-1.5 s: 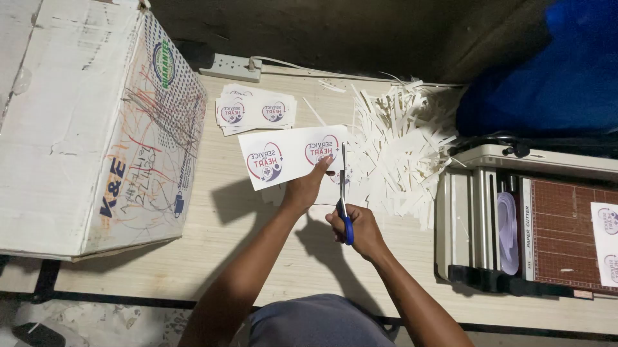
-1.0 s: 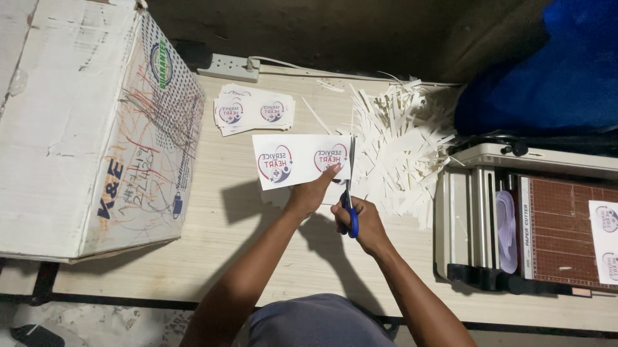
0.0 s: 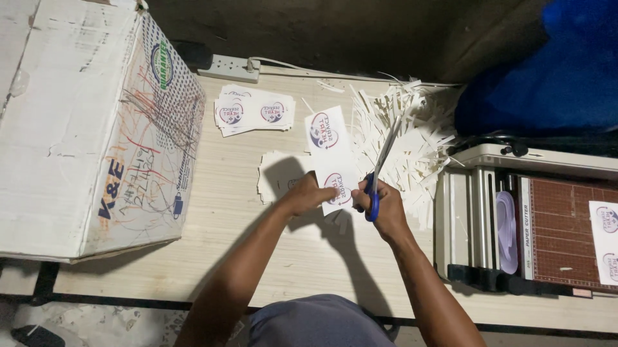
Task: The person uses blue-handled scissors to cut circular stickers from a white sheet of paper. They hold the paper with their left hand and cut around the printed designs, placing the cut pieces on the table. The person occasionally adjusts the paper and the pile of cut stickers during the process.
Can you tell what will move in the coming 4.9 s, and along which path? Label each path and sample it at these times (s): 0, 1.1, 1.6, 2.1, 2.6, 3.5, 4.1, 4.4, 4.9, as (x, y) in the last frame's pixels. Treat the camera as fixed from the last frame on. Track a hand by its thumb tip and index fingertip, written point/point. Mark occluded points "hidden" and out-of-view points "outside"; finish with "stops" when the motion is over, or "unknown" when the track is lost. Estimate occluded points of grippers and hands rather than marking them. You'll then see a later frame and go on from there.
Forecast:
blue-handled scissors: (378, 172) (344, 202) (344, 200) (348, 196) (349, 194) (356, 186) (361, 181) (363, 180) (368, 178)
white sheet with two round logos: (330, 159) (322, 116) (322, 116) (331, 128) (335, 133) (339, 148) (343, 157) (347, 158) (348, 171)
left hand: (337, 192)/(340, 187) (327, 159)/(324, 149) (328, 159)/(325, 149) (333, 167)/(331, 165) (335, 171)/(333, 168) (339, 185)/(340, 181) (341, 194)/(341, 189) (344, 197)/(345, 190) (345, 206)/(345, 198)
right hand: (353, 191)/(357, 192) (328, 220)/(332, 225) (327, 218)/(333, 226) (330, 213)/(335, 219) (332, 210)/(339, 218) (336, 203)/(342, 212) (340, 194)/(338, 198) (343, 195)/(341, 200) (348, 193)/(348, 201)

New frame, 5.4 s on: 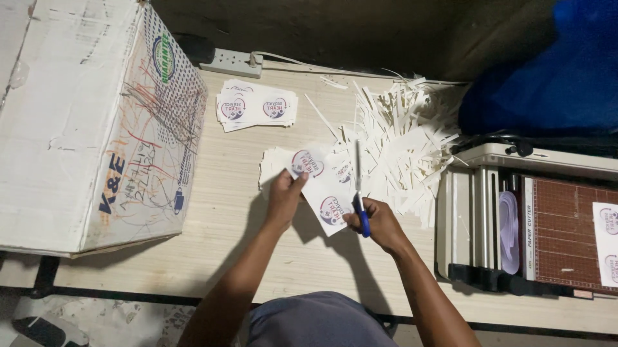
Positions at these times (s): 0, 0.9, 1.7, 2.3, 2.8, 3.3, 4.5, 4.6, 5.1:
blue-handled scissors: (359, 191) (380, 186) (375, 191) (373, 193) (376, 192) (397, 181) (353, 189) (343, 199) (339, 196)
white sheet with two round logos: (321, 189) (285, 155) (251, 101) stops
white sheet with two round logos: (329, 173) (329, 173) (329, 173) (329, 173) (328, 175) (331, 172) (284, 161) (277, 150) (281, 147)
left hand: (306, 175)/(309, 173) (263, 165)/(266, 164) (234, 123)/(219, 116) (294, 188)/(279, 166) (319, 173)/(319, 166) (300, 165)/(299, 160) (324, 166)/(324, 163) (318, 157)/(317, 153) (326, 156)/(324, 153)
right hand: (344, 215)/(351, 219) (362, 196)/(363, 201) (358, 203)/(361, 209) (357, 204)/(361, 211) (359, 203)/(361, 208) (378, 185)/(373, 189) (334, 206)/(335, 208) (326, 218)/(329, 216) (322, 216)/(326, 219)

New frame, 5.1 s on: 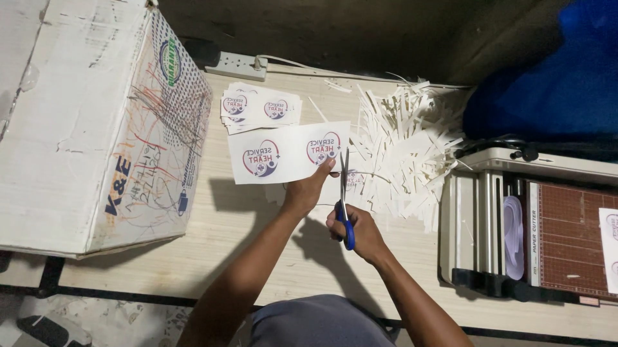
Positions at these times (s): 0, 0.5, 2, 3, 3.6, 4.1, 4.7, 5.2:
blue-handled scissors: (345, 201) (345, 200) (396, 178) (347, 210) (348, 206) (352, 199) (355, 194) (362, 190)
white sheet with two round logos: (290, 153) (289, 154) (330, 166) (320, 128) (324, 132) (334, 139) (335, 144) (341, 150)
left hand: (332, 161)/(330, 158) (334, 162)/(334, 161) (344, 205)/(345, 195) (329, 159)/(325, 145) (332, 161)/(328, 145) (337, 169)/(332, 151) (341, 172)/(336, 155) (345, 185)/(341, 165)
right hand: (328, 221)/(331, 224) (329, 218)/(336, 227) (369, 193)/(369, 194) (332, 229)/(334, 230) (333, 224)/(339, 232) (334, 217)/(340, 224) (336, 213)/(342, 221) (343, 205)/(347, 216)

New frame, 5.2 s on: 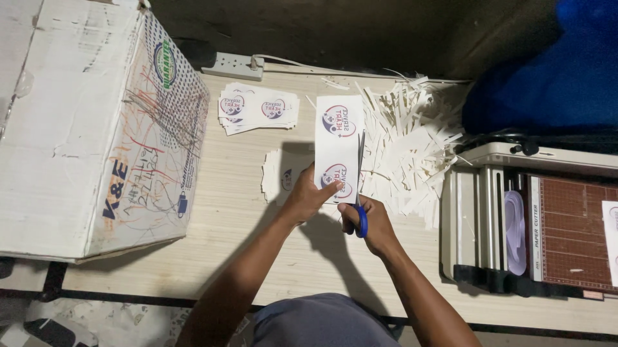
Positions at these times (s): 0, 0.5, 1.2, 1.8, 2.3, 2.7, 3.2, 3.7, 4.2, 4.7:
blue-handled scissors: (359, 189) (361, 188) (366, 179) (374, 173) (419, 158) (421, 166) (372, 179) (339, 208) (343, 201) (345, 200)
white sheet with two round logos: (338, 148) (342, 146) (349, 156) (355, 168) (360, 196) (346, 177) (304, 176) (288, 159) (293, 162) (296, 161)
left hand: (342, 184)/(338, 164) (343, 186)/(340, 169) (348, 193)/(344, 177) (352, 206)/(350, 187) (348, 227)/(350, 204) (297, 170)/(308, 156) (339, 183)/(339, 180) (327, 159)/(326, 161) (332, 162)/(333, 163) (336, 163)/(336, 164)
right hand: (340, 204)/(345, 215) (340, 204)/(345, 213) (345, 192)/(344, 199) (353, 186)/(350, 192) (391, 168)/(390, 169) (392, 182)/(397, 186) (349, 194)/(350, 201) (322, 227)/(327, 229) (326, 219)/(334, 228) (329, 219)/(334, 225)

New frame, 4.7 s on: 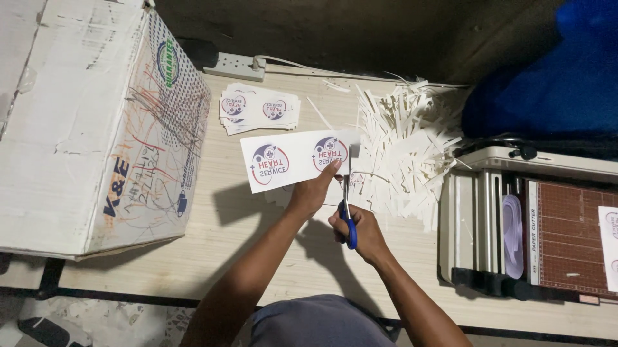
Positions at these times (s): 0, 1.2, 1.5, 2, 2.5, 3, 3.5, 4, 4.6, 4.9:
blue-handled scissors: (347, 200) (386, 178) (387, 180) (344, 209) (347, 204) (347, 202) (354, 197) (355, 193) (360, 191) (353, 202)
white sheet with two round logos: (298, 160) (329, 162) (340, 147) (326, 116) (329, 117) (330, 117) (343, 127) (343, 131) (349, 140) (336, 129)
left hand: (338, 163)/(338, 164) (342, 200)/(356, 177) (354, 189)/(349, 179) (333, 162)/(328, 156) (335, 162)/(328, 154) (336, 162)/(329, 150) (344, 171)/(337, 159) (346, 174)/(340, 162) (348, 182)/(344, 168) (343, 173)/(337, 158)
right hand: (330, 218)/(335, 224) (359, 196)/(363, 197) (356, 190)/(361, 197) (330, 230)/(332, 229) (330, 221)/(333, 226) (329, 219)/(335, 227) (335, 213)/(339, 220) (337, 209)/(343, 216) (342, 203)/(345, 213) (335, 220)/(338, 225)

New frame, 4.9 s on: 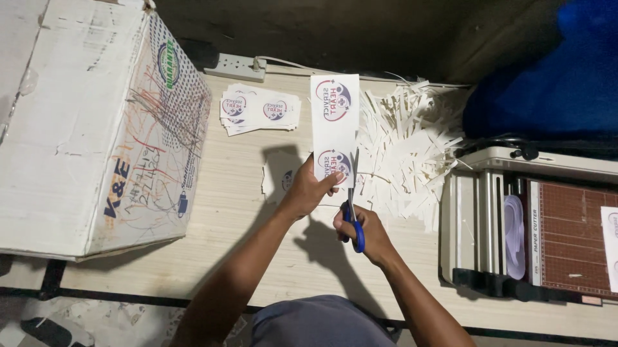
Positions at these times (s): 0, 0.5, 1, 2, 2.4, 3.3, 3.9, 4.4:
blue-handled scissors: (352, 203) (364, 183) (364, 181) (381, 174) (425, 161) (382, 195) (371, 202) (369, 200)
white sheet with two round logos: (335, 131) (347, 149) (348, 150) (360, 166) (359, 193) (295, 152) (256, 116) (256, 116)
left hand: (342, 174)/(337, 160) (348, 191)/(346, 179) (348, 192)/(344, 180) (358, 208)/(356, 191) (341, 227)/(343, 202) (267, 164)/(267, 162) (230, 125)/(227, 121) (292, 178)/(282, 166)
right hand: (335, 222)/(338, 226) (343, 195)/(343, 206) (343, 194)/(344, 207) (363, 184)/(360, 189) (394, 176)/(398, 175) (366, 210)/(365, 212) (358, 217)/(361, 221) (356, 215)/(360, 220)

